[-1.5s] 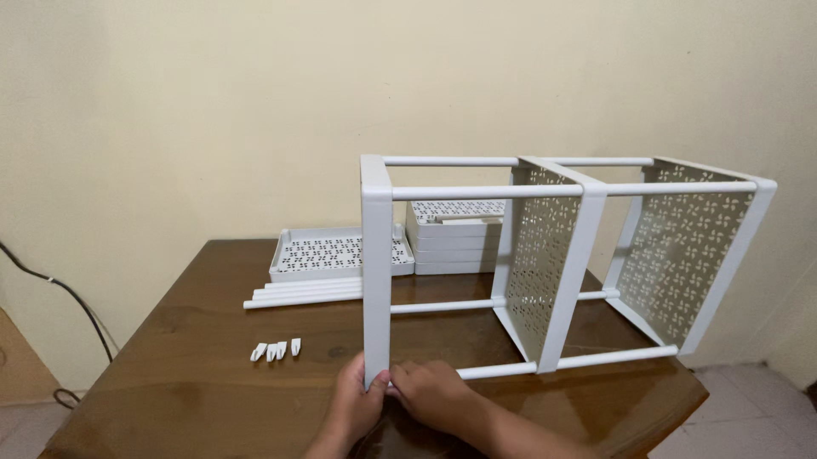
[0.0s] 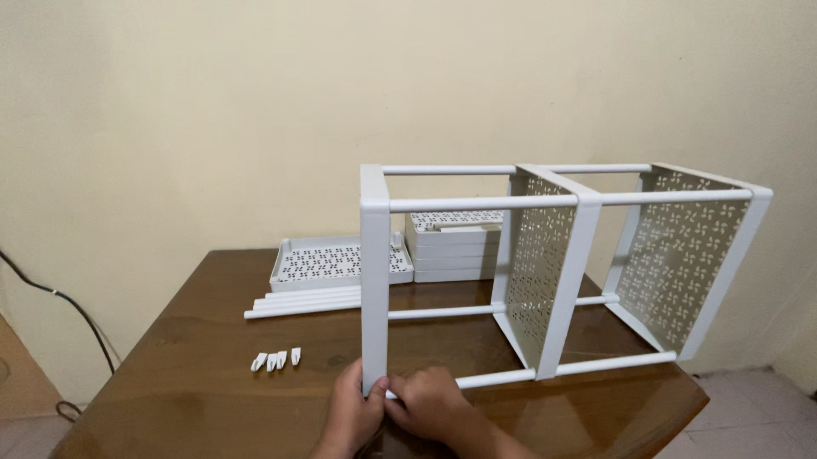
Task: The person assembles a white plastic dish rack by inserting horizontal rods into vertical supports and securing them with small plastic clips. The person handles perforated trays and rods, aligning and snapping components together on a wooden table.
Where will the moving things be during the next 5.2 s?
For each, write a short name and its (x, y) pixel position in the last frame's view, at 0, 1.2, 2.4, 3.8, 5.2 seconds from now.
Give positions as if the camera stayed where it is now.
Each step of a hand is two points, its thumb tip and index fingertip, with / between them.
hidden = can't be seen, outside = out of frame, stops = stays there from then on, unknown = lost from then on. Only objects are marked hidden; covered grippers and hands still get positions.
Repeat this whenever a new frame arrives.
left hand: (385, 376)/(380, 362) (370, 318)/(342, 285) (380, 203)/(380, 186) (478, 241)/(448, 233) (461, 222)/(429, 249)
right hand: (384, 399)/(395, 392) (422, 292)/(419, 252) (390, 238)/(408, 234) (522, 255)/(524, 220) (516, 244)/(528, 224)

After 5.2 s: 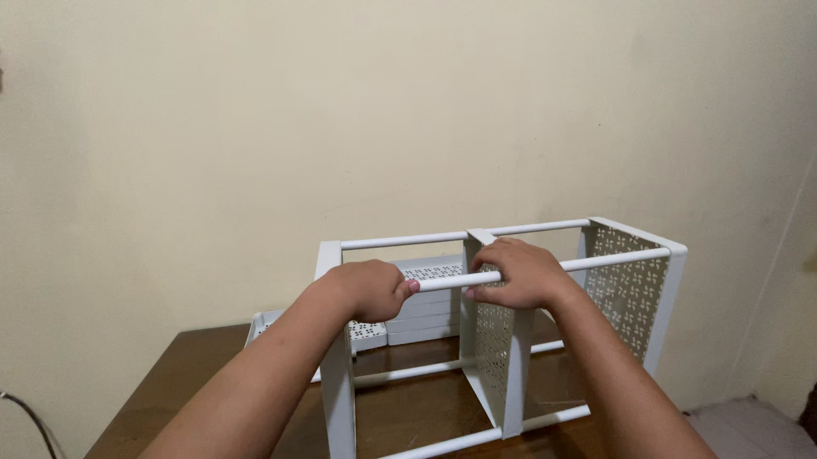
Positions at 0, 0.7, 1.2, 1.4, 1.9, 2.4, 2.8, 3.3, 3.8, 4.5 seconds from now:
left hand: (417, 284)/(390, 311) (415, 295)/(387, 299) (415, 293)/(394, 292) (419, 293)/(403, 286) (415, 293)/(399, 302) (411, 297)/(396, 285) (411, 297)/(391, 303) (409, 297)/(389, 289) (381, 297)/(370, 299) (352, 384)/(326, 364)
right hand: (470, 299)/(481, 278) (472, 297)/(480, 273) (472, 296)/(479, 272) (473, 297)/(480, 272) (475, 296)/(483, 271) (477, 297)/(485, 269) (477, 298)/(485, 272) (476, 299)/(485, 273) (475, 298)/(483, 274) (484, 288)/(485, 274)

